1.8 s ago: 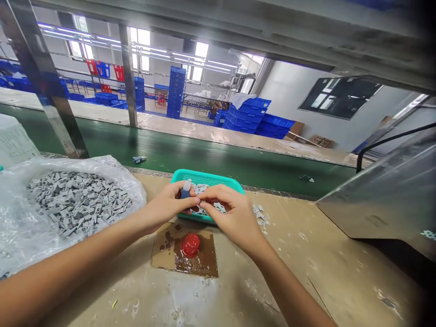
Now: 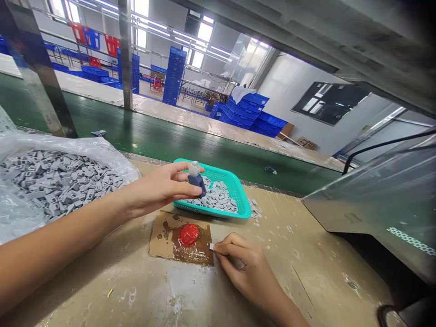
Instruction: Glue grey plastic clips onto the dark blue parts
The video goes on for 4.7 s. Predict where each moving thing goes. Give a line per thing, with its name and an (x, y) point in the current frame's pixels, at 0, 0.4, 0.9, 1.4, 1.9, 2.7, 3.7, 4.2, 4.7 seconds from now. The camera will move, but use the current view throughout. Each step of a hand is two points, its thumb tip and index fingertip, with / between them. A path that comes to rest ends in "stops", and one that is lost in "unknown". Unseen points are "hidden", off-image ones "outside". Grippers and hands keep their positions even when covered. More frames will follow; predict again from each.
dark blue plastic part: (196, 182) (201, 187) (209, 197) (216, 208) (215, 214) (190, 163) (177, 135) hidden hidden
dark blue plastic part: (270, 170) (270, 170) (270, 170) (270, 170) (270, 170) (270, 170) (270, 170) (270, 170) (294, 154)
small grey plastic clip: (212, 246) (212, 249) (218, 244) (240, 209) (221, 209) (189, 171) hidden hidden hidden
left hand: (202, 190)/(206, 173) (203, 193)/(211, 183) (214, 207)/(214, 191) (219, 221)/(218, 213) (217, 225)/(214, 220) (206, 172)/(204, 168) (183, 143)/(177, 143) (214, 154)/(216, 148) (208, 148)/(208, 152)
right hand: (222, 249)/(211, 255) (222, 252)/(211, 259) (231, 245)/(223, 248) (244, 219)/(242, 211) (228, 216)/(225, 216) (237, 188)/(228, 186) (228, 193)/(214, 192) (222, 201)/(210, 194) (222, 198)/(215, 191)

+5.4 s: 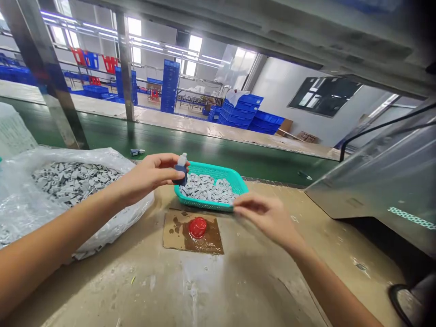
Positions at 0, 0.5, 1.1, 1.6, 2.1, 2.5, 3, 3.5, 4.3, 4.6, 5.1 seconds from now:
dark blue plastic part: (181, 172) (178, 181) (181, 182) (188, 178) (199, 190) (206, 206) (208, 212) (222, 238) (221, 214) (219, 209) (192, 143)
small grey plastic clip: (233, 205) (217, 230) (218, 232) (216, 232) (217, 231) (222, 230) (223, 223) (231, 236) hidden hidden hidden
left hand: (186, 175)/(190, 168) (186, 183)/(191, 175) (188, 189)/(194, 177) (188, 185)/(187, 166) (195, 202)/(196, 171) (207, 216)/(210, 199) (212, 220)/(206, 210) (226, 255)/(213, 234) (221, 213)/(230, 216) (222, 209)/(230, 214) (182, 154)/(183, 151)
right hand: (234, 205)/(233, 205) (225, 230)/(216, 232) (227, 231)/(216, 236) (228, 231)/(217, 235) (227, 232)/(215, 236) (236, 230)/(224, 232) (232, 224)/(226, 226) (237, 241)/(235, 238) (282, 221)/(276, 212) (285, 230)/(280, 220) (273, 212)/(267, 209)

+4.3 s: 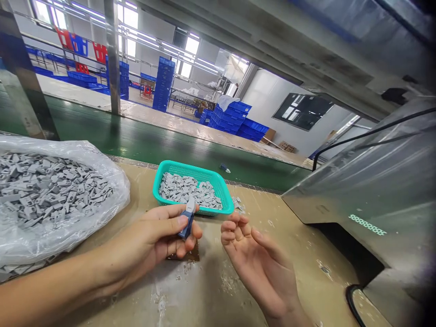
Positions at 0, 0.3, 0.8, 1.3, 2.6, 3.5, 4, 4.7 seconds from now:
dark blue plastic part: (187, 222) (187, 215) (173, 140) (83, 146) stops
dark blue plastic part: (225, 168) (225, 168) (225, 168) (225, 168) (159, 186) (158, 190) (171, 195) (176, 195)
small grey plastic clip: hidden hidden hidden hidden (189, 204) (196, 250) (197, 246) (193, 233)
left hand: (195, 218)/(204, 220) (194, 213)/(204, 219) (165, 152)/(167, 149) (211, 160)/(209, 156) (194, 204)/(184, 195) (170, 181)/(182, 177) (182, 189)/(189, 183) (180, 200)/(186, 186)
right hand: (256, 227)/(251, 217) (258, 236)/(254, 226) (249, 216)/(244, 213) (221, 199)/(204, 195) (196, 210)/(186, 211) (207, 253)/(197, 258) (207, 248)/(197, 253) (204, 233)/(195, 239)

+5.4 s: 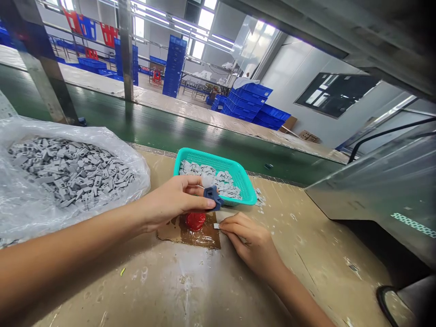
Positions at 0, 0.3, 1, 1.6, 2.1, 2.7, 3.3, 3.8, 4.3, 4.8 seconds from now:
dark blue plastic part: (212, 196) (216, 202) (206, 207) (220, 204) (218, 206) (225, 162) (188, 123) (179, 125) (170, 126) (160, 128)
dark blue plastic part: (269, 165) (269, 165) (269, 165) (269, 165) (269, 165) (269, 165) (269, 165) (269, 165) (273, 125) hidden
small grey plastic clip: (217, 225) (239, 213) (252, 205) (247, 198) (228, 203) (216, 185) hidden hidden hidden hidden
left hand: (219, 203)/(216, 194) (220, 211)/(215, 200) (229, 208)/(221, 205) (224, 213)/(224, 201) (225, 219)/(216, 208) (230, 188)/(234, 166) (186, 134)/(188, 131) (212, 144)/(211, 139) (201, 140)/(200, 134) (200, 150)/(198, 137)
right hand: (227, 228)/(217, 234) (245, 220)/(240, 217) (258, 213)/(259, 208) (251, 206)/(252, 196) (237, 212)/(231, 207) (254, 203)/(251, 182) (230, 188)/(218, 185) (232, 180)/(228, 177) (235, 179)/(234, 180) (252, 177)/(250, 176)

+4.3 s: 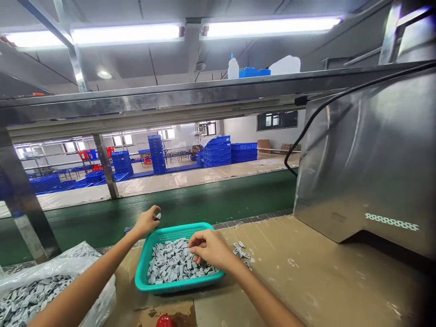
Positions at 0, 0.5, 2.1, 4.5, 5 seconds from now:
dark blue plastic part: (113, 231) (104, 236) (104, 236) hidden hidden
dark blue plastic part: (156, 216) (124, 248) (119, 262) hidden hidden
small grey plastic clip: hidden (191, 242) outside hidden hidden
left hand: (162, 218)/(161, 212) (139, 241)/(144, 225) (136, 257)/(143, 241) unknown
right hand: (192, 250)/(189, 251) (192, 246)/(196, 243) outside unknown

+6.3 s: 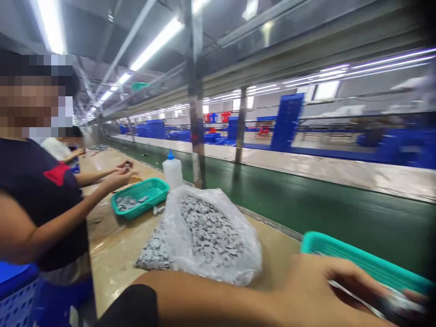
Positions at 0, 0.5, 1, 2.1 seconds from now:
dark blue plastic part: (395, 307) (362, 280) (332, 255) hidden

